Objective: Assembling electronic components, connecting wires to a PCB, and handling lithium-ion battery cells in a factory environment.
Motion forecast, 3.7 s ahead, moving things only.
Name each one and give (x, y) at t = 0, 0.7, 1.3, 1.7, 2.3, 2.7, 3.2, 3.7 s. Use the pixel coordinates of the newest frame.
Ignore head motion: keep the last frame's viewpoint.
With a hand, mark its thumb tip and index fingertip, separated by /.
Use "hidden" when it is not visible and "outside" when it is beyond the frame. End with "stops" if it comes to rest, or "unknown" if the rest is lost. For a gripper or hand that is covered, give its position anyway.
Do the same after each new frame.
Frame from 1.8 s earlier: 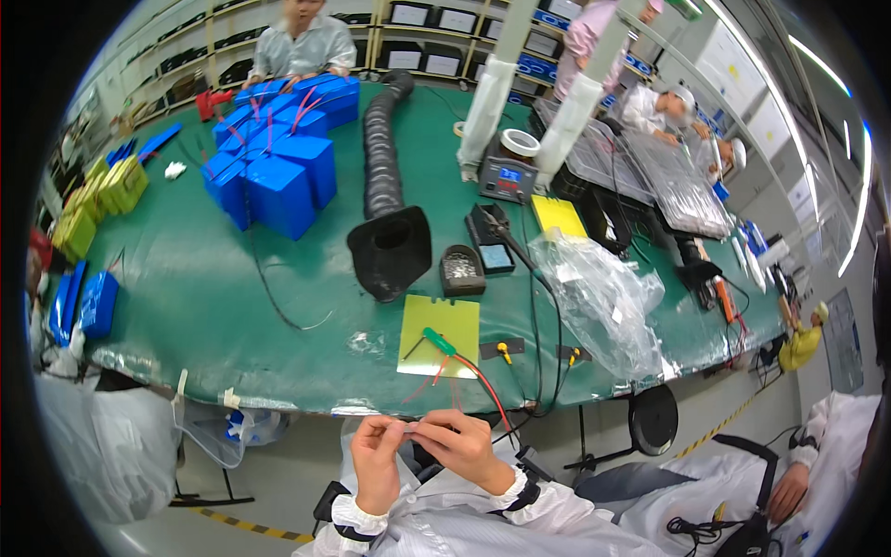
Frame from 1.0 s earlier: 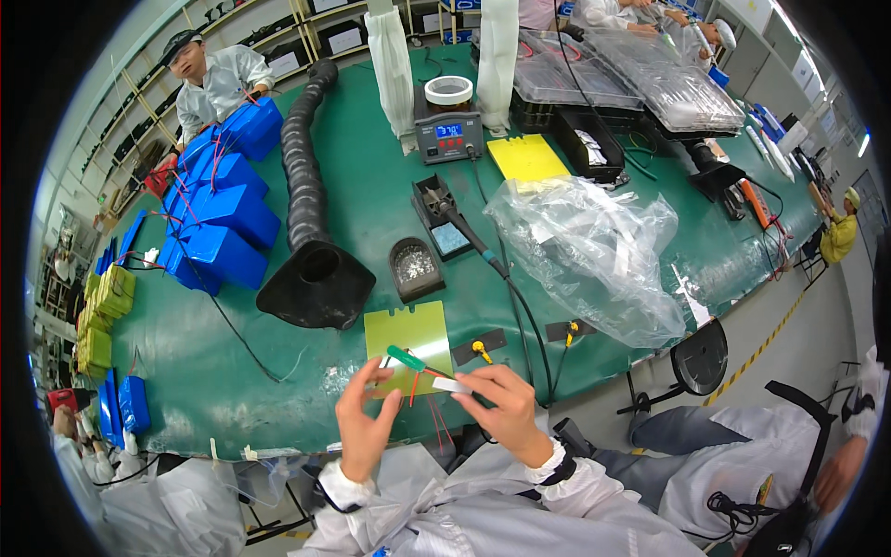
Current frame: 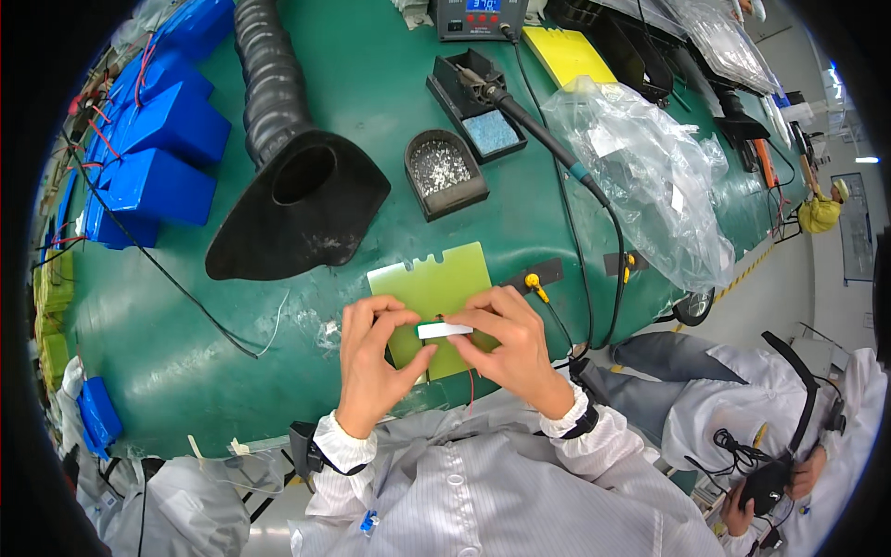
left hand: (425, 351)/(412, 322) (420, 348)/(409, 322) (421, 345)/(410, 322) (420, 345)/(409, 322) (415, 342)/(414, 325) (413, 340)/(414, 326) stops
right hand: (459, 335)/(454, 317) (455, 337)/(451, 318) (456, 337)/(452, 319) (456, 335)/(452, 317) (456, 338)/(454, 320) (456, 340)/(452, 314) (467, 334)/(467, 305) (482, 332)/(471, 310)

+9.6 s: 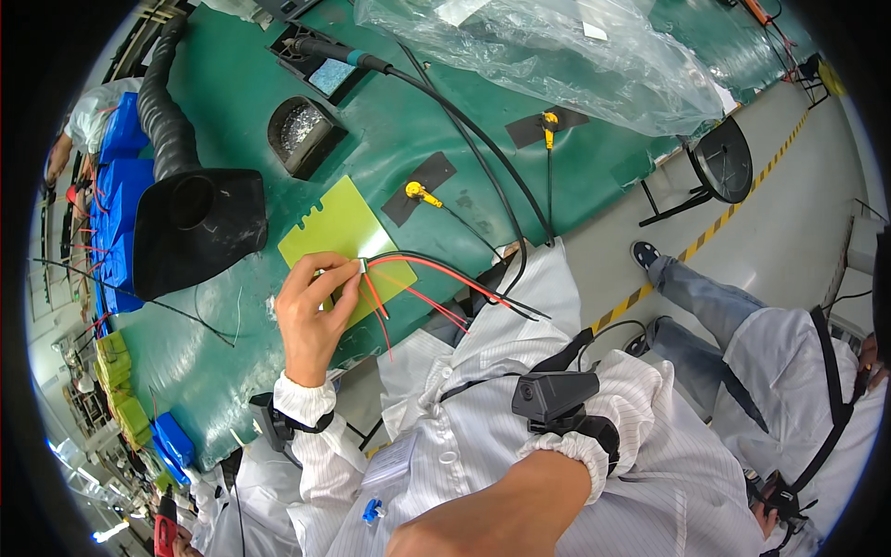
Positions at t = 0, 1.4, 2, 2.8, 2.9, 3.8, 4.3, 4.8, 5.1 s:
small green circuit board with red and black wires: (355, 267) (360, 272) (384, 255) (390, 227) (394, 230) (388, 249) (387, 248) (386, 259) (377, 264)
left hand: (357, 275)/(359, 264) (365, 280)/(365, 269) (390, 263)/(379, 264) (395, 231)/(389, 237) (396, 231)/(390, 236) (394, 243)/(385, 242) (396, 247)/(387, 244) (393, 256)/(387, 248) (386, 267)/(381, 252)

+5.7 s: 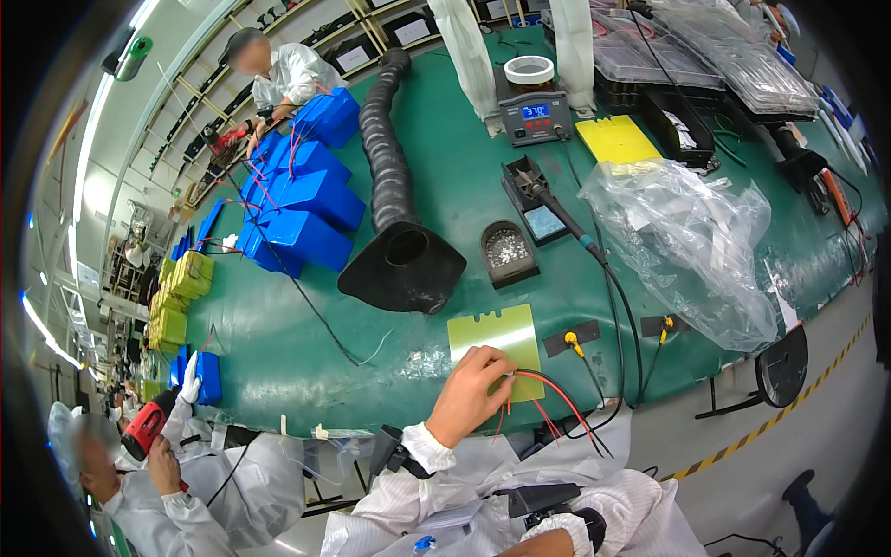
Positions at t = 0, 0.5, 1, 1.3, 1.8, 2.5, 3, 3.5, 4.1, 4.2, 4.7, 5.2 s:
small green circuit board with red and black wires: (505, 375) (498, 370) (486, 365) hidden hidden hidden hidden hidden (498, 370) (497, 371) (494, 370) (485, 370)
left hand: (511, 381)/(513, 368) (498, 373)/(502, 364) (489, 372)/(493, 365) (495, 370)/(499, 354) (499, 360)/(494, 353) (500, 354)/(487, 350) (506, 353)/(492, 347) (477, 353)/(472, 351) (491, 366)/(490, 362) stops
right hand: outside (591, 539)/outside (519, 471)/(443, 475) (506, 402)/(509, 396) (506, 378)/(511, 374) (507, 378)/(514, 376) (512, 378)/(518, 378) (507, 384)/(509, 381) (528, 388)/(530, 379) stops

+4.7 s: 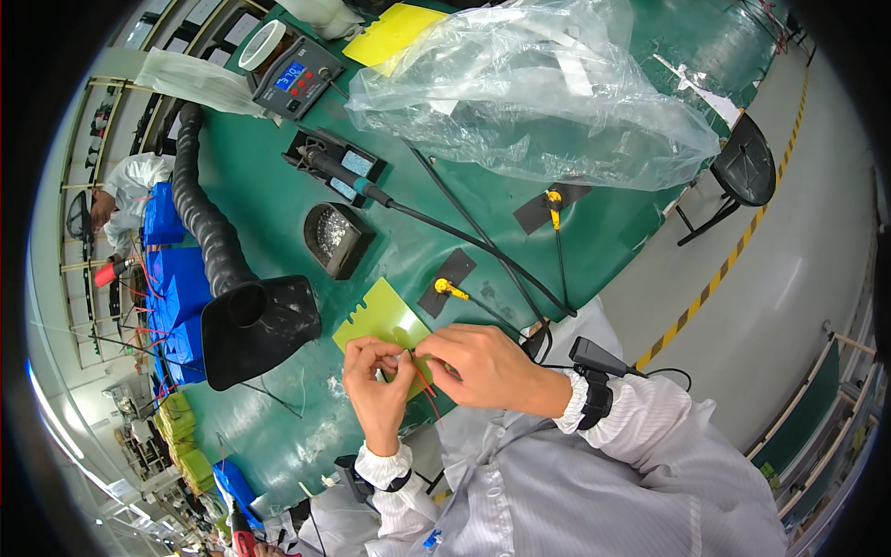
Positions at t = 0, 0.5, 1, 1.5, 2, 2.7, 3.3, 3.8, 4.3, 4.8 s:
small green circuit board with red and black wires: (402, 356) (402, 356) (402, 357) (405, 357) (391, 376) (382, 388) (368, 379) (369, 387) stops
white adhesive backing strip: (404, 355) (405, 354) hidden hidden hidden (419, 347) (301, 460) hidden hidden hidden
left hand: (404, 357)/(397, 352) (403, 358)/(398, 355) (400, 356)/(390, 355) (405, 358)/(398, 355) (414, 352)/(407, 353) (428, 346)/(411, 348) (307, 467)/(308, 470) (351, 485)/(351, 481) (339, 397)/(326, 391) (340, 401)/(328, 394)

